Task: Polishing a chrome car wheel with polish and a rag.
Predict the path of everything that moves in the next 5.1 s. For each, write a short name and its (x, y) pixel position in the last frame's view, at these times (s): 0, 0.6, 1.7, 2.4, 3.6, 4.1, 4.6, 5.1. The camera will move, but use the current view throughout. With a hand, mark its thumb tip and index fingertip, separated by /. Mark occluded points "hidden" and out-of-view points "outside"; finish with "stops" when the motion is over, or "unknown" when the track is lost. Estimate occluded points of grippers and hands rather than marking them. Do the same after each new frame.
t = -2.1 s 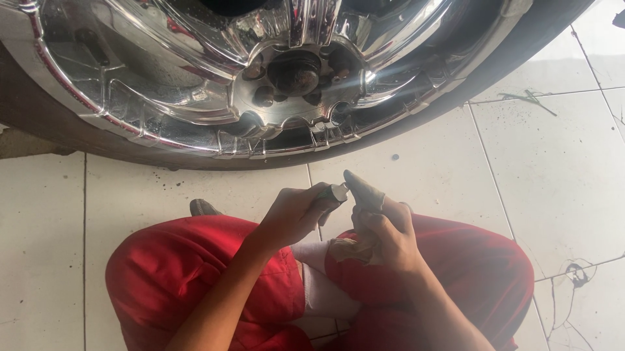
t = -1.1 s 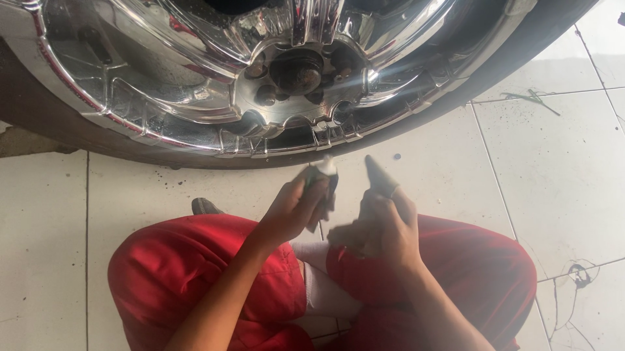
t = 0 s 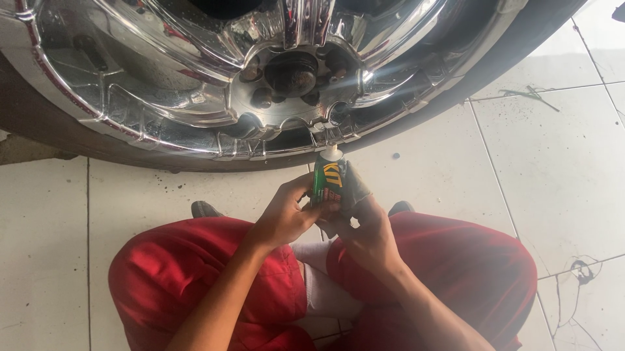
green polish tube: (329, 183) (330, 190) (343, 206) (342, 213) (343, 220) (329, 203) (336, 206) (330, 201)
dirty beige rag: (353, 200) (388, 188) (382, 215) (377, 215) (382, 224) (394, 234) (383, 225) (401, 234)
left hand: (338, 206)/(340, 188) (335, 199)/(338, 194) (343, 211)/(343, 217) (347, 220)/(343, 221) (343, 223)/(338, 231) (334, 211)/(333, 221) (338, 214)/(332, 224) (331, 206)/(327, 216)
right hand: (327, 216)/(338, 176) (380, 194)/(392, 157) (369, 219)/(378, 185) (358, 220)/(369, 183) (359, 230)/(373, 196) (411, 209)/(393, 175) (381, 230)/(376, 197) (430, 184)/(404, 191)

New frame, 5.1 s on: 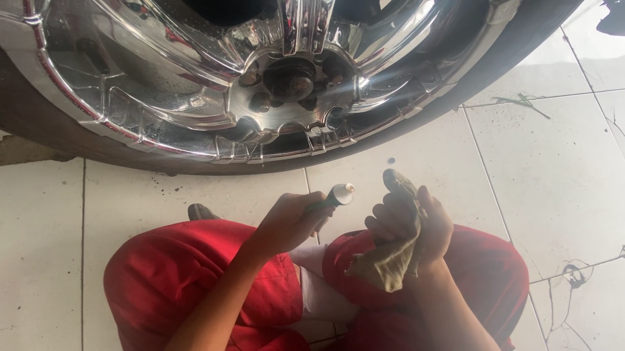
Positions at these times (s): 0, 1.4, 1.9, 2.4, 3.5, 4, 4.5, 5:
green polish tube: (328, 203) (282, 172) (284, 171) stops
dirty beige rag: (398, 236) (345, 156) (339, 149) (340, 150) (333, 149) (336, 150) (342, 142) (338, 147)
left hand: (329, 208)/(326, 218) (288, 174)/(295, 191) (291, 174)/(297, 192) stops
right hand: (427, 186)/(402, 194) (341, 149)/(352, 119) (336, 147)/(336, 129) (338, 152)/(341, 116) (335, 153)/(328, 131) (337, 155)/(337, 149) (340, 152)/(340, 120) (338, 164)/(337, 126)

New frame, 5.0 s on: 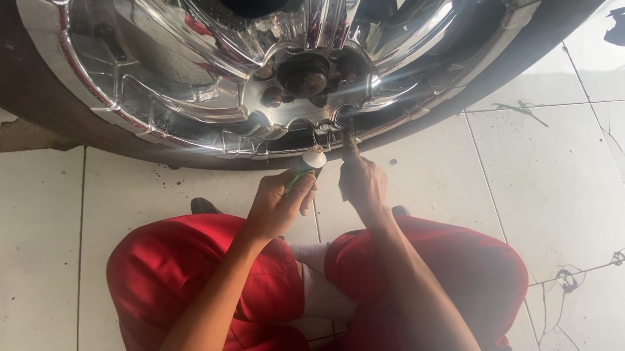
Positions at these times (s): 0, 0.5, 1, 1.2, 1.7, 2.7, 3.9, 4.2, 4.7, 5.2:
dirty beige rag: (349, 150) (352, 148) (355, 156) (356, 149) (348, 164) (349, 164) (353, 141) (344, 151) (340, 148) (349, 148)
right hand: (348, 167)/(348, 129) (357, 150)/(353, 141) (358, 160)/(353, 142) (355, 151)/(349, 123) (352, 153)/(354, 133) (349, 149)/(345, 139) (342, 157)/(360, 123) (340, 163)/(344, 154) (341, 166)/(336, 153) (340, 175)/(343, 159)

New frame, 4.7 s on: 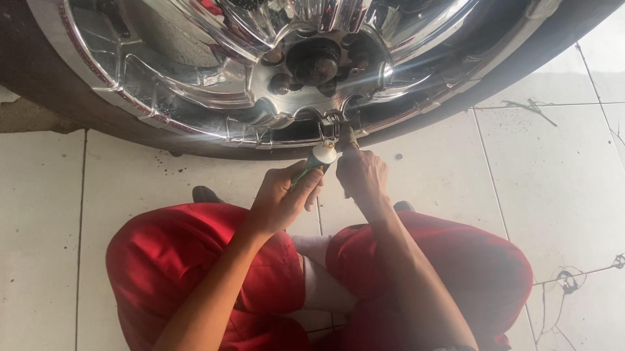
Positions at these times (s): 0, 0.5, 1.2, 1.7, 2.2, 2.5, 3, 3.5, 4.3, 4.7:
dirty beige rag: (347, 142) (356, 142) (341, 162) (342, 148) (342, 142) stops
right hand: (348, 160)/(343, 146) (347, 170)/(350, 153) (335, 167)/(339, 161) (338, 156)/(341, 141) (336, 157)/(337, 157) (331, 154)/(337, 149) (341, 154)/(347, 136) (333, 162)/(341, 138) (333, 155)/(343, 145) (322, 164)/(339, 146)

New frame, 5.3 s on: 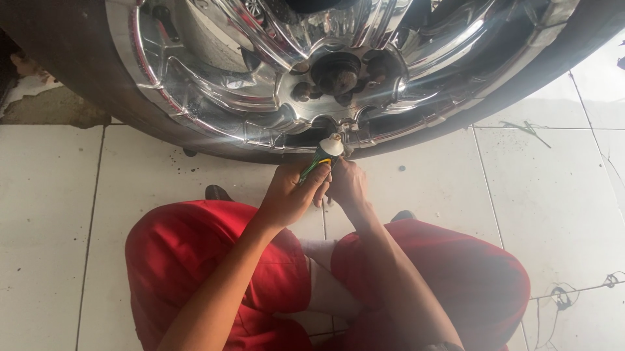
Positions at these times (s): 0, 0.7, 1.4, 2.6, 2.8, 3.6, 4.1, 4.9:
green polish tube: (320, 165) (316, 164) (317, 165) (286, 150) (285, 149) (260, 140) (268, 136) (269, 137)
dirty beige rag: (345, 153) (338, 154) (338, 156) (330, 155) (329, 154) (319, 144) (300, 149) (298, 140)
left hand: (326, 167)/(329, 184) (323, 166)/(327, 180) (323, 167)/(326, 181) (295, 151)/(301, 171) (293, 151)/(300, 170) (269, 141)/(282, 157) (277, 135)/(289, 154) (277, 139)/(289, 155)
right hand: (327, 178)/(333, 163) (318, 176)/(322, 166) (321, 181)/(326, 170) (321, 180)/(321, 164) (319, 178)/(323, 164) (315, 158)/(317, 155) (278, 176)/(283, 145) (277, 164)/(285, 144)

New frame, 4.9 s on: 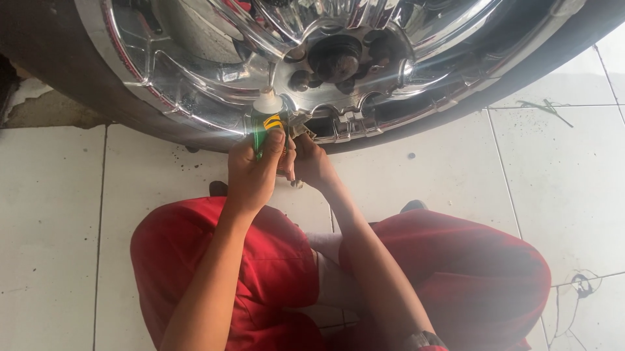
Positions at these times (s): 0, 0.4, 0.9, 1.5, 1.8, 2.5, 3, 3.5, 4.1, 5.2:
green polish tube: (270, 130) (272, 129) (267, 131) (241, 126) (207, 121) (193, 123) (246, 130) (313, 165) (338, 170) (329, 171)
dirty beige rag: (302, 132) (303, 133) (343, 136) (342, 135) (341, 136) (294, 152) (315, 158) (391, 213) (374, 199) (377, 225)
left hand: (278, 131)/(291, 148) (281, 132)/(293, 149) (276, 133)/(289, 149) (251, 128)/(268, 140) (223, 126)/(243, 137) (209, 124)/(227, 139) (255, 132)/(270, 148) (319, 166)/(339, 162) (344, 171)/(357, 179) (336, 171)/(346, 175)
right hand: (281, 157)/(289, 136) (283, 154)/(291, 134) (327, 147)/(350, 130) (329, 142)/(349, 123) (325, 145)/(347, 124) (287, 155)/(297, 133) (322, 169)/(307, 151) (395, 199)/(384, 188) (385, 199)/(374, 195) (396, 193)/(385, 180)

